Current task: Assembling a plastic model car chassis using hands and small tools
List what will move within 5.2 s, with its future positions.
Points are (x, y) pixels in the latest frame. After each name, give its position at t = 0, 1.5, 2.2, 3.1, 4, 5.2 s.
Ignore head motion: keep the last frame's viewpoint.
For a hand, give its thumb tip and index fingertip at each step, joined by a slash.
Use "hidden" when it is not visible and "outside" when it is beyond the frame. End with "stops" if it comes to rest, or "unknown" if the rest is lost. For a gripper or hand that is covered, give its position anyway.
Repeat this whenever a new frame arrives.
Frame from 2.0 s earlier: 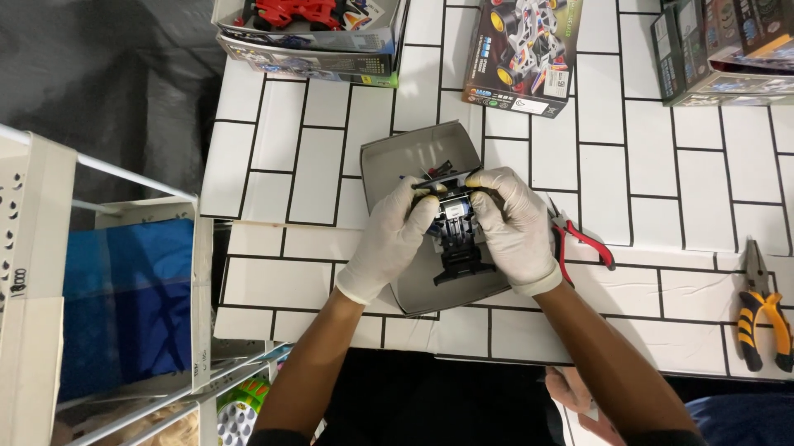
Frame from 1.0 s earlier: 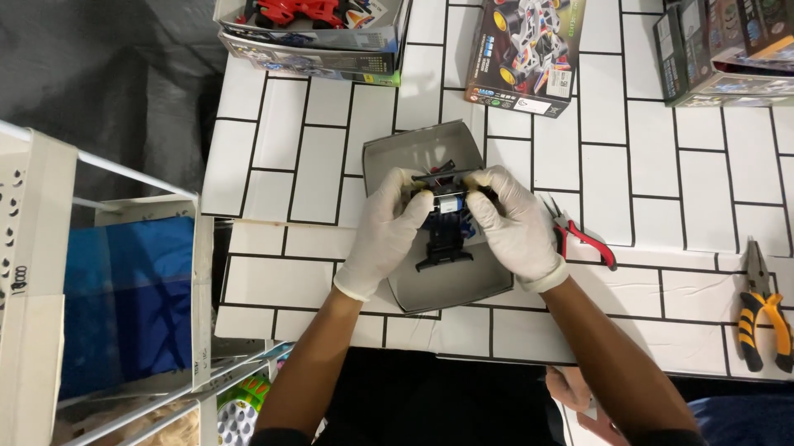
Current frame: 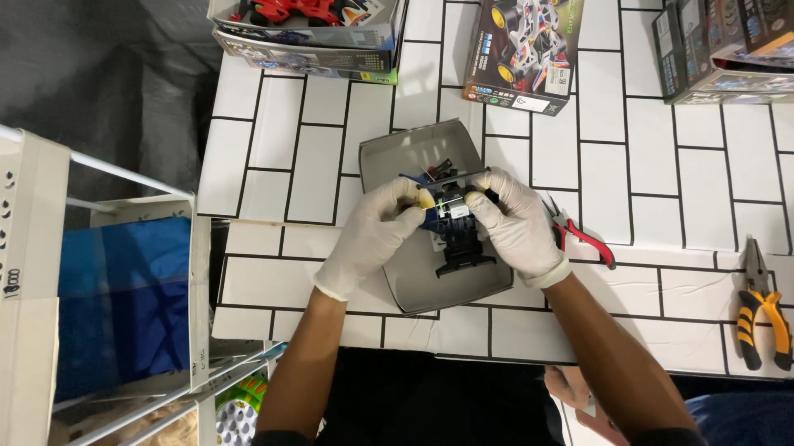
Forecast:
black model car chassis: (459, 228) (459, 226) (467, 222) (442, 239) (448, 259) (448, 259)
small silver motor: (458, 211) (455, 210) (460, 210) (429, 217) hidden hidden
thin metal axle with wheel: (442, 203) (420, 203) (392, 205) (375, 218) (429, 209) (438, 222)
left hand: (424, 212)/(431, 206) (439, 205)/(430, 197) (389, 207)/(398, 197) (364, 226)/(376, 203) (444, 213)/(435, 202) (439, 191)/(438, 183)
right hand: (469, 185)/(471, 191) (463, 197)/(470, 191) (466, 198)/(482, 195) (429, 201)/(434, 188) (450, 182)/(442, 181) (453, 182)/(458, 176)

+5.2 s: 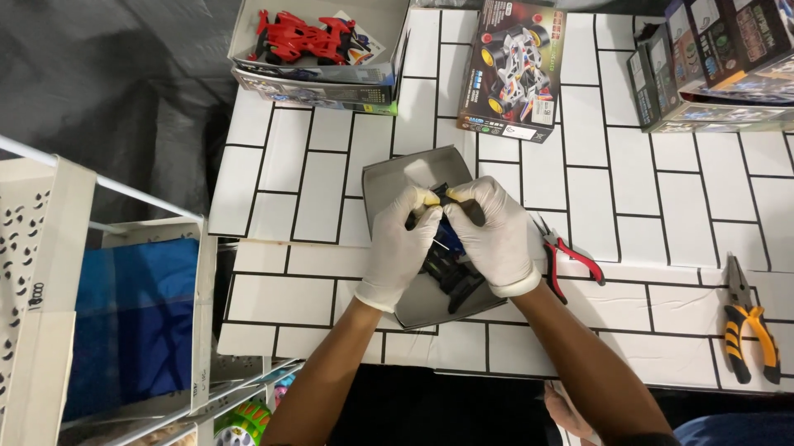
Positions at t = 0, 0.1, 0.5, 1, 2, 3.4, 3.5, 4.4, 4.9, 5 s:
thin metal axle with wheel: (437, 240) (436, 241) (439, 242) (431, 233) (433, 213) (433, 216) (431, 214) (435, 210) (440, 212) (441, 212)
left hand: (438, 212)/(436, 205) (438, 213)/(436, 205) (440, 214)/(440, 207) (421, 209)/(426, 198) (434, 208)/(438, 207) (448, 216)/(427, 200) (446, 215)/(432, 202) (437, 214)/(431, 208) (442, 219)/(439, 211) (446, 219)/(444, 210)
right hand: (450, 203)/(454, 198) (451, 205)/(455, 199) (455, 205)/(459, 200) (466, 186)/(452, 181) (428, 228)/(432, 227) (432, 219)/(430, 209) (433, 217)/(434, 208) (442, 211)/(444, 206) (455, 205)/(454, 203) (455, 201)/(452, 198)

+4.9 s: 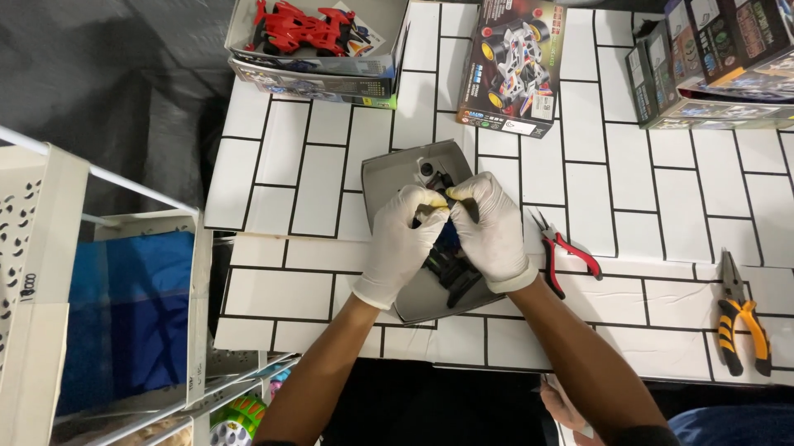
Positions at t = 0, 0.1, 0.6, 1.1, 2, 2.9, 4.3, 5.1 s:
black model car chassis: (448, 268) (448, 268) (448, 268) (429, 254) (431, 235) (410, 219) (438, 181) (442, 168)
left hand: (442, 211)/(439, 203) (447, 212)/(444, 202) (402, 222)/(389, 221) (395, 211)/(394, 216) (409, 204)/(406, 204) (370, 184)/(372, 172) (412, 208)/(410, 191) (426, 211)/(425, 199)
right hand: (455, 198)/(455, 195) (455, 194)/(453, 190) (448, 200)/(438, 196) (416, 234)/(421, 209) (425, 224)/(424, 198) (427, 216)/(434, 195) (467, 185)/(524, 121) (441, 214)/(441, 181)

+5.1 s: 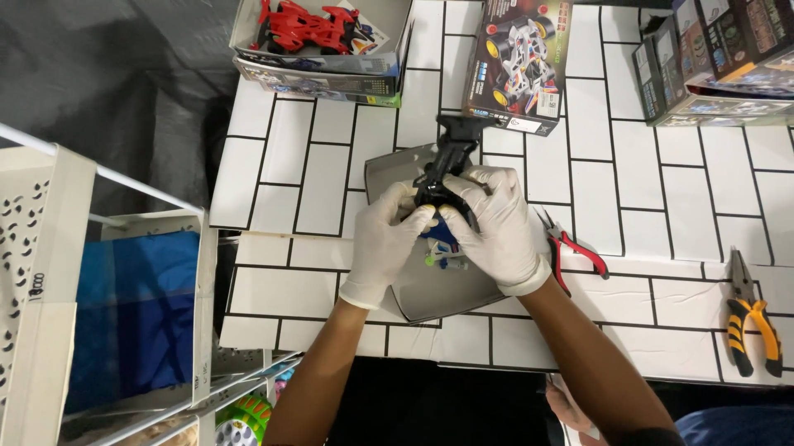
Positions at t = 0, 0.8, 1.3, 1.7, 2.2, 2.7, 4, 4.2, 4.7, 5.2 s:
black model car chassis: (448, 165) (440, 166) (448, 172) (440, 167) (454, 180) (410, 176) (436, 197) (419, 208) stops
red-handled pliers: (567, 248) (567, 248) (567, 248) (567, 248) (567, 248) (567, 248) (567, 248) (567, 248) (557, 247) (506, 277)
left hand: (431, 209)/(430, 197) (428, 204)/(413, 189) (432, 214)/(425, 194) (426, 211)/(419, 191) (427, 206)/(420, 189) (396, 199)/(387, 183) (452, 257)/(443, 210) (455, 240)/(443, 219) (430, 227)/(448, 216) (431, 235)/(454, 229)
right hand: (446, 212)/(446, 179) (462, 202)/(457, 191) (450, 203)/(443, 187) (449, 205)/(439, 186) (451, 203)/(457, 191) (441, 252)/(448, 238) (446, 227)/(451, 210) (439, 222)/(448, 204) (540, 278)/(570, 236) (507, 288)/(504, 260)

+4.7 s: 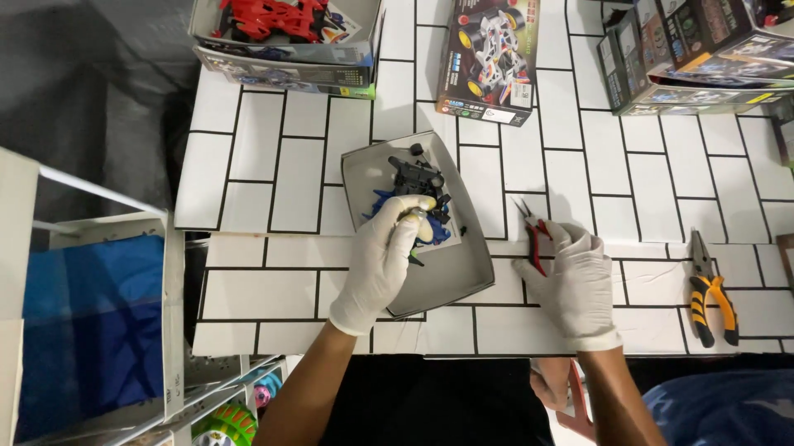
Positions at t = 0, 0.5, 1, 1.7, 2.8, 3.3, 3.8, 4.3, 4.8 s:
black model car chassis: (416, 186) (416, 186) (416, 186) (416, 186) (416, 186) (416, 186) (412, 213) (409, 224) (375, 227)
red-handled pliers: (537, 233) (499, 259) (473, 260) (458, 265) (449, 296) (514, 255) (526, 245) (524, 248) (541, 257)
small silver motor: (417, 213) (422, 224) (418, 230) (421, 233) (432, 246) (404, 221) (378, 198) (355, 177) (355, 177)
left hand: (413, 217)/(431, 205) (416, 225)/(438, 217) (416, 235)/(432, 220) (426, 242)/(432, 233) (432, 244)/(445, 247) (378, 179)/(375, 183) (397, 197)/(371, 204) (395, 214)/(378, 229) (351, 223)/(341, 245)
right hand: (520, 265)/(547, 222) (493, 275)/(488, 247) (473, 275)/(475, 243) (462, 274)/(462, 244) (451, 303)/(457, 274) (509, 263)/(513, 238) (516, 253)/(522, 228) (507, 257)/(519, 231) (446, 244)/(453, 227)

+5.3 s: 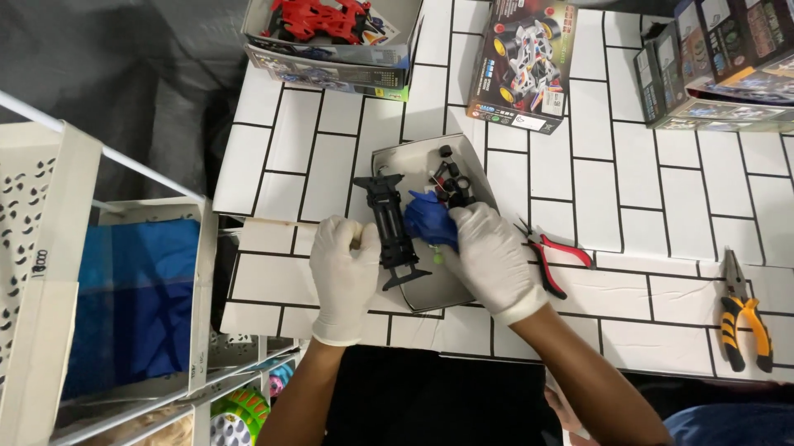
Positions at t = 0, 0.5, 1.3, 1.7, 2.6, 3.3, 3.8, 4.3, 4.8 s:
black model car chassis: (391, 229) (414, 235) (435, 267) stops
blue car body shell: (432, 219) (475, 210) (453, 233) (452, 247) (449, 247) (442, 234) (460, 232) stops
left hand: (368, 228)/(359, 248) (402, 227)/(390, 246) (441, 236)/(446, 219) (455, 246)/(446, 236) (445, 238)/(432, 237) (432, 217)/(418, 200) (430, 235)/(420, 215) (405, 237)/(376, 205) (412, 235)/(385, 195)
right hand: (449, 248)/(454, 216) (490, 231)/(507, 207) (460, 236)/(472, 227) (470, 229)/(473, 231) (472, 231)/(475, 243) (486, 216)/(485, 203) (497, 245)/(501, 224) (481, 230)/(487, 195) (488, 227)/(475, 201)

